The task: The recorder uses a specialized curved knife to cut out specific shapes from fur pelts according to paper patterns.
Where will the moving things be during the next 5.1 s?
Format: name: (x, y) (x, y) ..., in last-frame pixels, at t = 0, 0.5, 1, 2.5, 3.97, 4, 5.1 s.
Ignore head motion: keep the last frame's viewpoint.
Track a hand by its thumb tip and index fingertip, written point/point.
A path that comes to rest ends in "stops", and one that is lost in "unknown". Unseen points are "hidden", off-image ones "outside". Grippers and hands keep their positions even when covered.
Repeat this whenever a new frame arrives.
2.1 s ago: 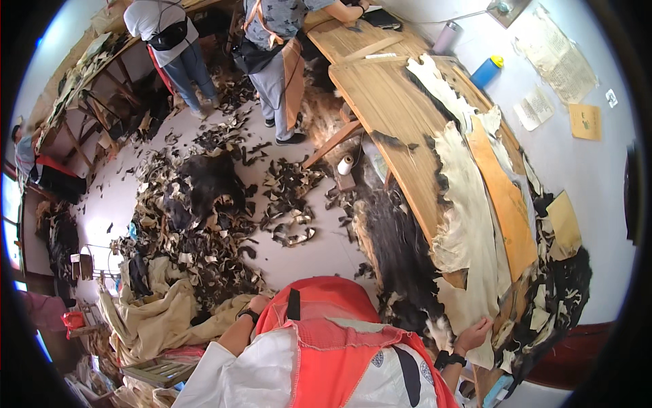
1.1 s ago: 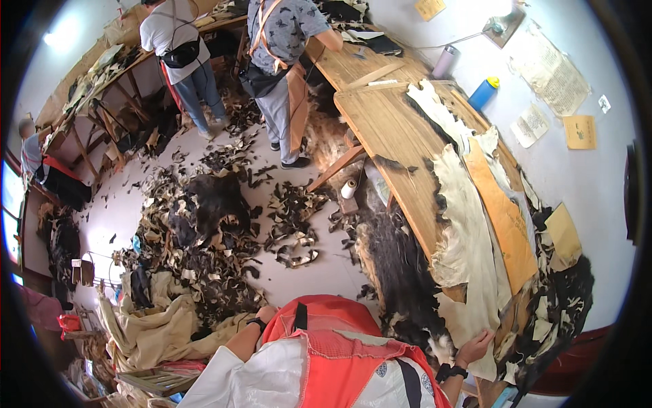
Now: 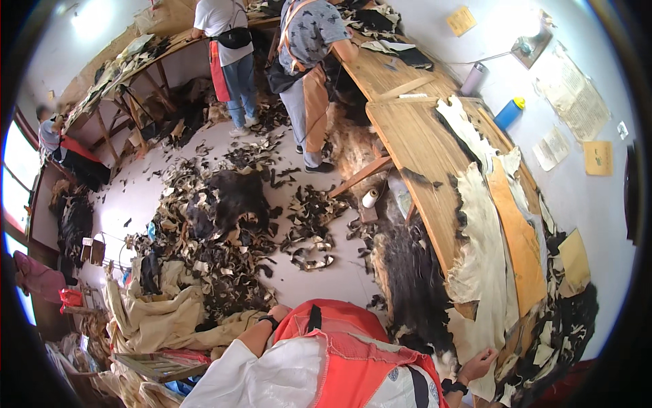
long cream fur pelt piece with a notch: (486, 282) (484, 280) (486, 271) (488, 257) (456, 283) (455, 283) (474, 243)
left hand: (294, 315)/(292, 314) (294, 314)/(291, 316) (291, 314)/(288, 316) (298, 310)/(294, 311) (470, 187)/(466, 190) (469, 185)/(467, 186) (466, 179)/(467, 176)
right hand: (489, 350)/(489, 351) (489, 351)/(490, 350) (487, 349)/(496, 348) (489, 327)/(489, 329) (474, 363)/(473, 366) (474, 363)/(473, 366) (482, 193)/(483, 193)

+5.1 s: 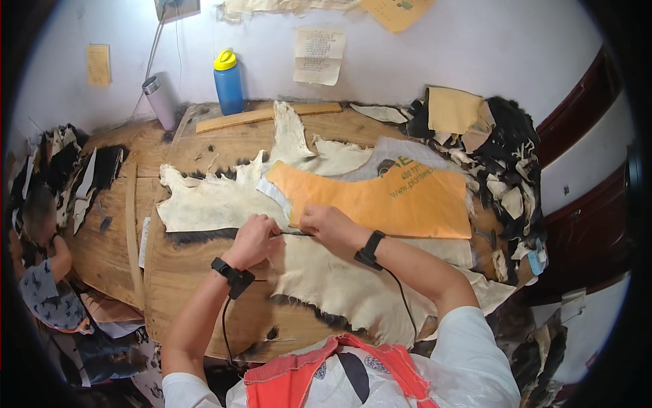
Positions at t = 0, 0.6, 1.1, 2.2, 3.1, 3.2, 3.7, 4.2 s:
left hand: (279, 242)/(275, 236) (282, 244)/(274, 240) (280, 241)/(274, 239) (290, 238)/(290, 236) (294, 234)/(296, 230) stops
right hand: (308, 230)/(310, 230) (310, 235)/(309, 231) (392, 244)/(394, 243) (317, 232)/(320, 231) (309, 226)/(311, 225) (306, 224)/(308, 223) (306, 229)/(308, 219) (302, 237)/(301, 224)

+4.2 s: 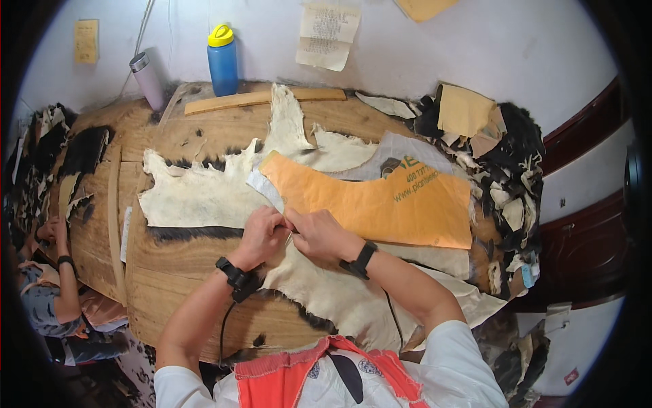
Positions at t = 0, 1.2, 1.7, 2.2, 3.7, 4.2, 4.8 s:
long cream fur pelt piece with a notch: (359, 299) (383, 285) (383, 286) (389, 286) (386, 284) (356, 283) (353, 271)
sewing needle with thread: hidden (291, 251) (302, 248) (290, 247) (307, 250) (334, 243) hidden
left hand: (285, 232)/(285, 229) (284, 246)/(291, 239) (289, 230)/(286, 227) (288, 251)/(292, 245) (285, 234)/(291, 237) (303, 237)/(303, 239) (309, 268)/(302, 230)
right hand: (295, 236)/(294, 222) (298, 262)/(297, 262) (310, 256)/(312, 253) (297, 252)/(296, 252) (317, 245)/(313, 254) (352, 228)/(351, 238) (338, 252)/(344, 257)

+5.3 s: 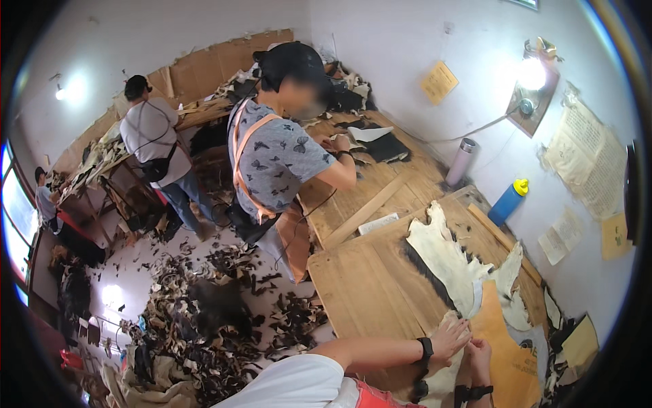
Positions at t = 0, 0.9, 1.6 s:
long cream fur pelt piece with a notch: (445, 382) outside (440, 384)
left hand: (447, 363)/(471, 331) (446, 390)/(469, 369) outside/(460, 399)
right hand: (469, 344)/(471, 343) outside outside

